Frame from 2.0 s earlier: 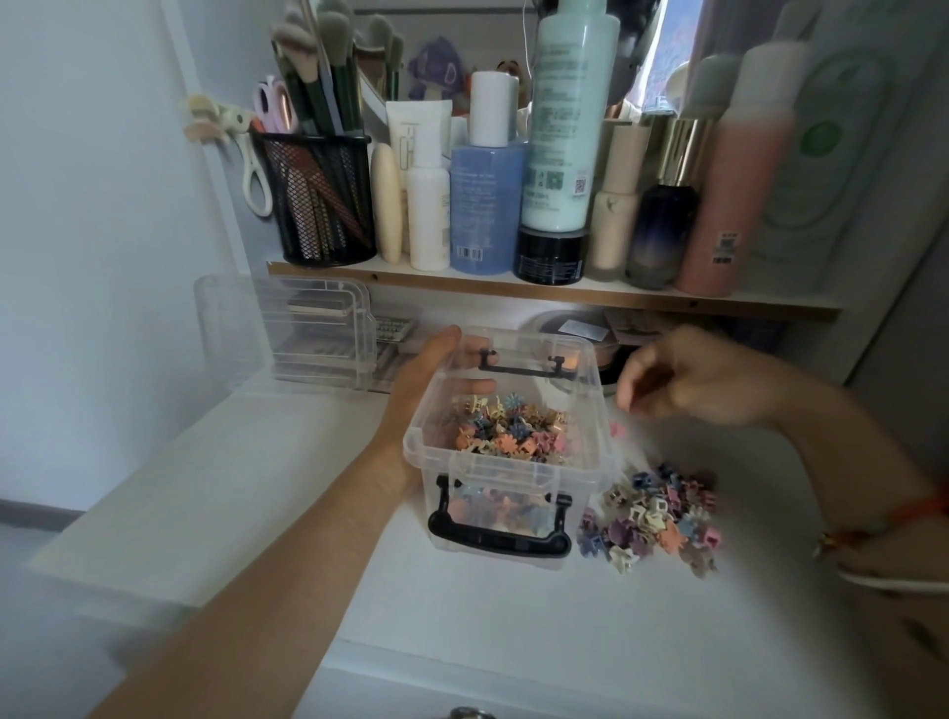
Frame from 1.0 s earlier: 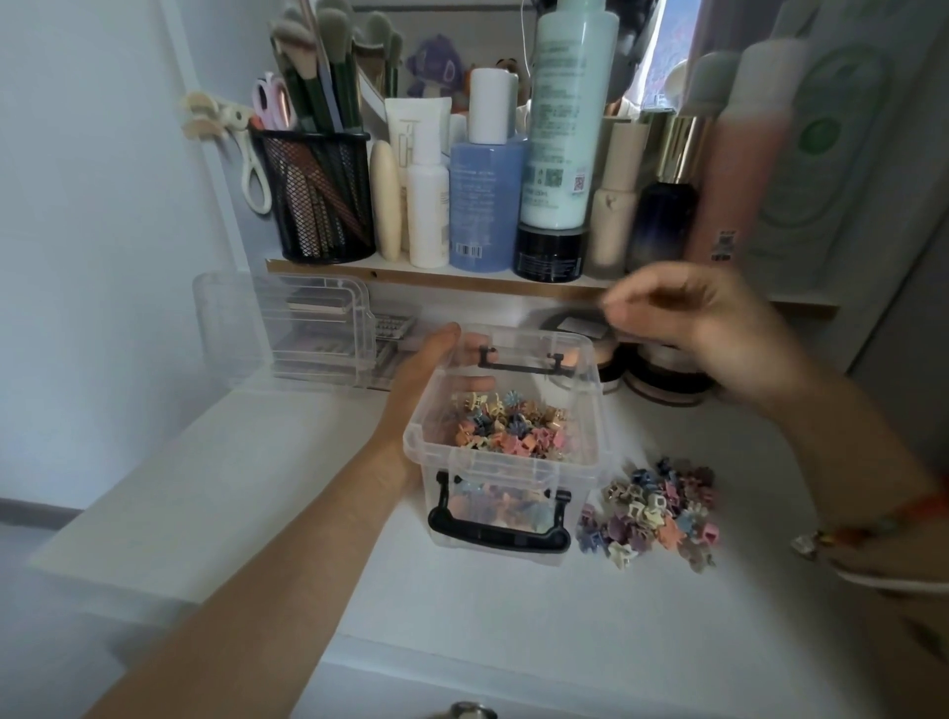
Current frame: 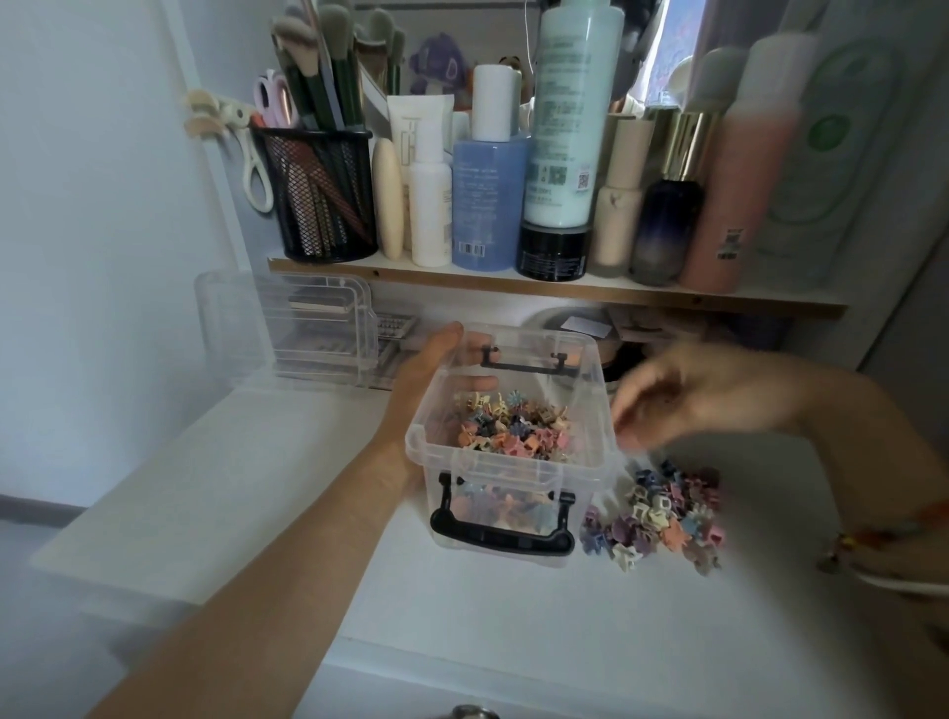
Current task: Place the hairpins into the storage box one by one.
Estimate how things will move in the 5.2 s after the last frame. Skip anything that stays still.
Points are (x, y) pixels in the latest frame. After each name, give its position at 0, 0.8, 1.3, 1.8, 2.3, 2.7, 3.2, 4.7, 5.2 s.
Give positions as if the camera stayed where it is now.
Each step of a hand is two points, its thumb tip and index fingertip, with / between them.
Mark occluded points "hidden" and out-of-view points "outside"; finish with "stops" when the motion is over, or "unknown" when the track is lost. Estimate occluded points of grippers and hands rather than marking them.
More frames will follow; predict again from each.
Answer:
small dark blue hair clip: hidden hidden hidden (668, 468) (595, 316) hidden hidden hidden hidden
right hand: (607, 441)/(594, 435) (597, 333)/(578, 327) (603, 414)/(599, 408) (637, 430)/(629, 420) (590, 335)/(596, 328) (658, 455)/(647, 442) (613, 357)/(615, 350) (637, 416)/(649, 440) (613, 328)/(613, 318)

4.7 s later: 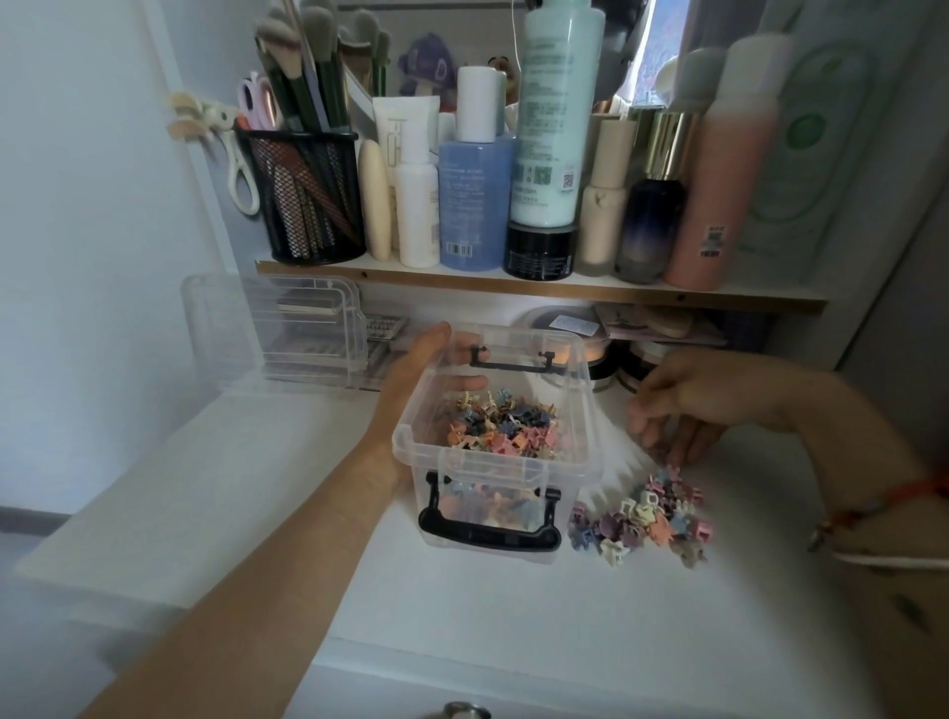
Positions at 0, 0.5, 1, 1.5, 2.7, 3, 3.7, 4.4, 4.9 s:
small pale blue hair clip: hidden hidden hidden hidden hidden hidden (637, 492) (588, 321) hidden
small white hair clip: hidden hidden (648, 500) (648, 500) (648, 500) (648, 500) (648, 500) (648, 500) (623, 414)
right hand: (625, 412)/(637, 436) (597, 325)/(597, 315) (655, 485)/(637, 480) (574, 316)/(559, 301) (621, 450)/(605, 444) (638, 485)/(621, 480) (618, 438)/(606, 426) (589, 318)/(588, 321) (626, 509)/(614, 501)

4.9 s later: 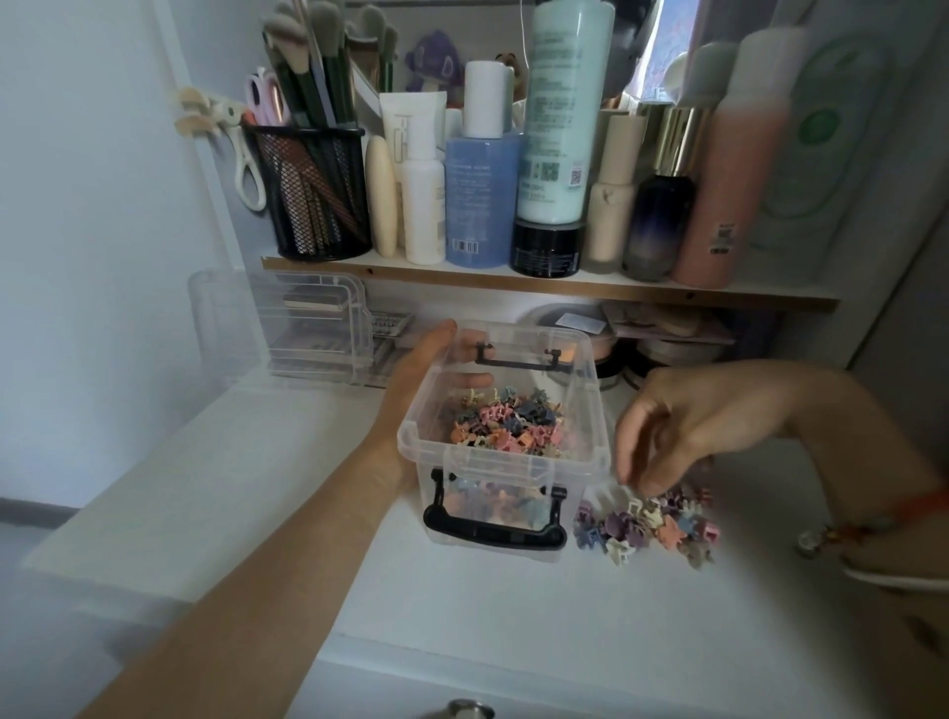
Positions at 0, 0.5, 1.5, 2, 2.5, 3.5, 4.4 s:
clear plastic storage box with black latches: (503, 439) (504, 439) (504, 439) (495, 441) (471, 446) stops
small white hair clip: (630, 413) (603, 317) hidden hidden hidden hidden hidden
small cream hair clip: (635, 507) (635, 507) (620, 349) (548, 397) hidden hidden hidden
left hand: (453, 315)/(489, 337) (453, 314)/(489, 338) (457, 315)/(491, 338) (449, 324)/(485, 341) (436, 321)/(475, 342) stops
right hand: (632, 509)/(620, 501) (614, 318)/(603, 309) (613, 344)/(609, 337) (580, 513)/(561, 500) (574, 359)/(576, 340) (601, 506)/(593, 503) (592, 534)/(575, 533)

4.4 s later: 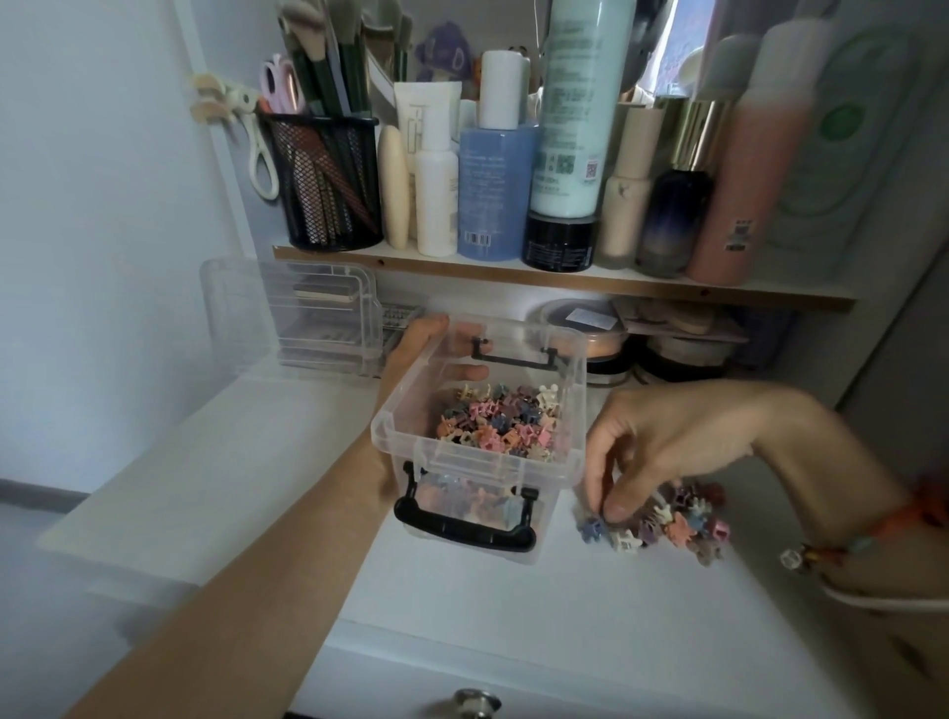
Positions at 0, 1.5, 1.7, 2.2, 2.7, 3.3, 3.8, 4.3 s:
clear plastic storage box with black latches: (480, 436) (486, 435) (486, 434) (486, 435) (491, 436) (496, 439) (497, 440) (505, 443)
cream star hair clip: (627, 541) (627, 541) (627, 541) (604, 491) (512, 400) stops
right hand: (601, 529)/(584, 528) (594, 336)/(570, 308) (621, 480)/(598, 474) (607, 532)/(604, 511) (606, 433)/(609, 432) (592, 365)/(592, 364) (587, 336)/(588, 333) (621, 394)/(619, 398)

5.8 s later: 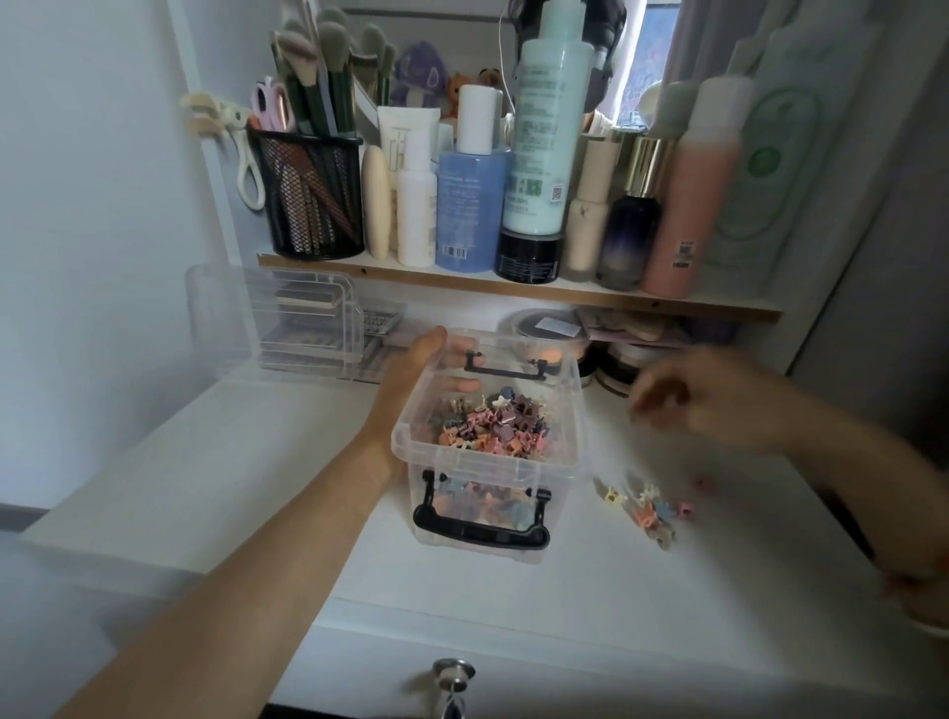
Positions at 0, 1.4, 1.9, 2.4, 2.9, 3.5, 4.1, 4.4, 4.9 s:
clear plastic storage box with black latches: (489, 443) (498, 446) (506, 449) (501, 447) (509, 447) stops
small white hair clip: (648, 495) (648, 495) (648, 495) (621, 423) (590, 339) hidden hidden hidden hidden
orange flower hair clip: (645, 516) (645, 516) (645, 516) (645, 516) (645, 516) (619, 368) hidden hidden hidden
small light blue hair clip: (664, 510) (664, 510) (664, 510) (664, 510) (664, 510) (664, 510) (654, 502) (568, 340) hidden
left hand: (445, 322)/(480, 347) (454, 322)/(491, 350) (456, 326)/(489, 350) (454, 327)/(488, 350) (458, 328)/(493, 351) (454, 323)/(496, 352) (461, 331)/(494, 354) stops
right hand: (625, 418)/(621, 413) (594, 495)/(595, 493) (527, 369)/(506, 305) (614, 500)/(621, 504) (571, 317)/(582, 315) (598, 367)/(605, 364) (662, 498)/(640, 502) (569, 345)/(559, 323) (664, 507)/(656, 501)

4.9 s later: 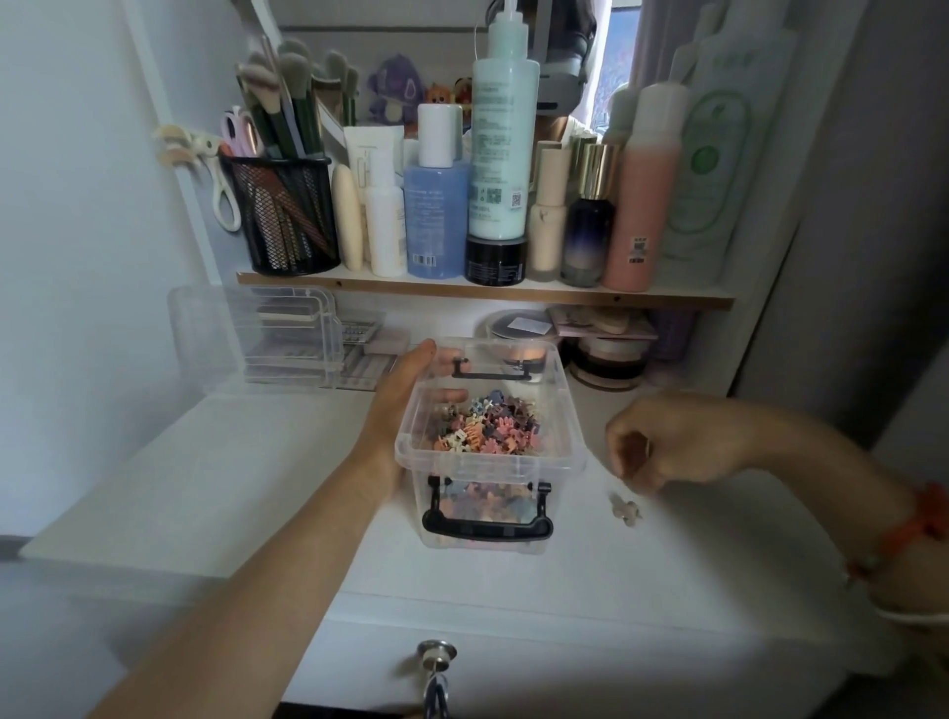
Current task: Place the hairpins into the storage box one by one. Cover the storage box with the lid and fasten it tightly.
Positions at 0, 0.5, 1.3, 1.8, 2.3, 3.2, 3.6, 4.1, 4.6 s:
clear plastic storage box with black latches: (489, 443) (488, 445) (498, 441) (401, 446) (303, 434) stops
clear plastic lid: (257, 338) (257, 338) (257, 338) (257, 338) (281, 330) (306, 335) (312, 362) stops
small beige hair clip: (626, 510) (626, 510) (515, 352) hidden hidden hidden hidden hidden hidden
left hand: (432, 336)/(463, 353) (434, 334)/(466, 354) (443, 337)/(452, 349) (360, 388)/(364, 356) (167, 295)/(173, 290) (161, 339)/(153, 350) (178, 354)/(155, 390) (184, 353)/(164, 391) (171, 353)/(164, 419)
right hand: (631, 489)/(621, 483) (524, 335)/(510, 335) (517, 344)/(510, 353) (434, 348)/(452, 351) (338, 300)/(370, 339) (334, 265)/(340, 265) (344, 318)/(353, 325) (342, 329)/(371, 381) (348, 325)/(369, 306)

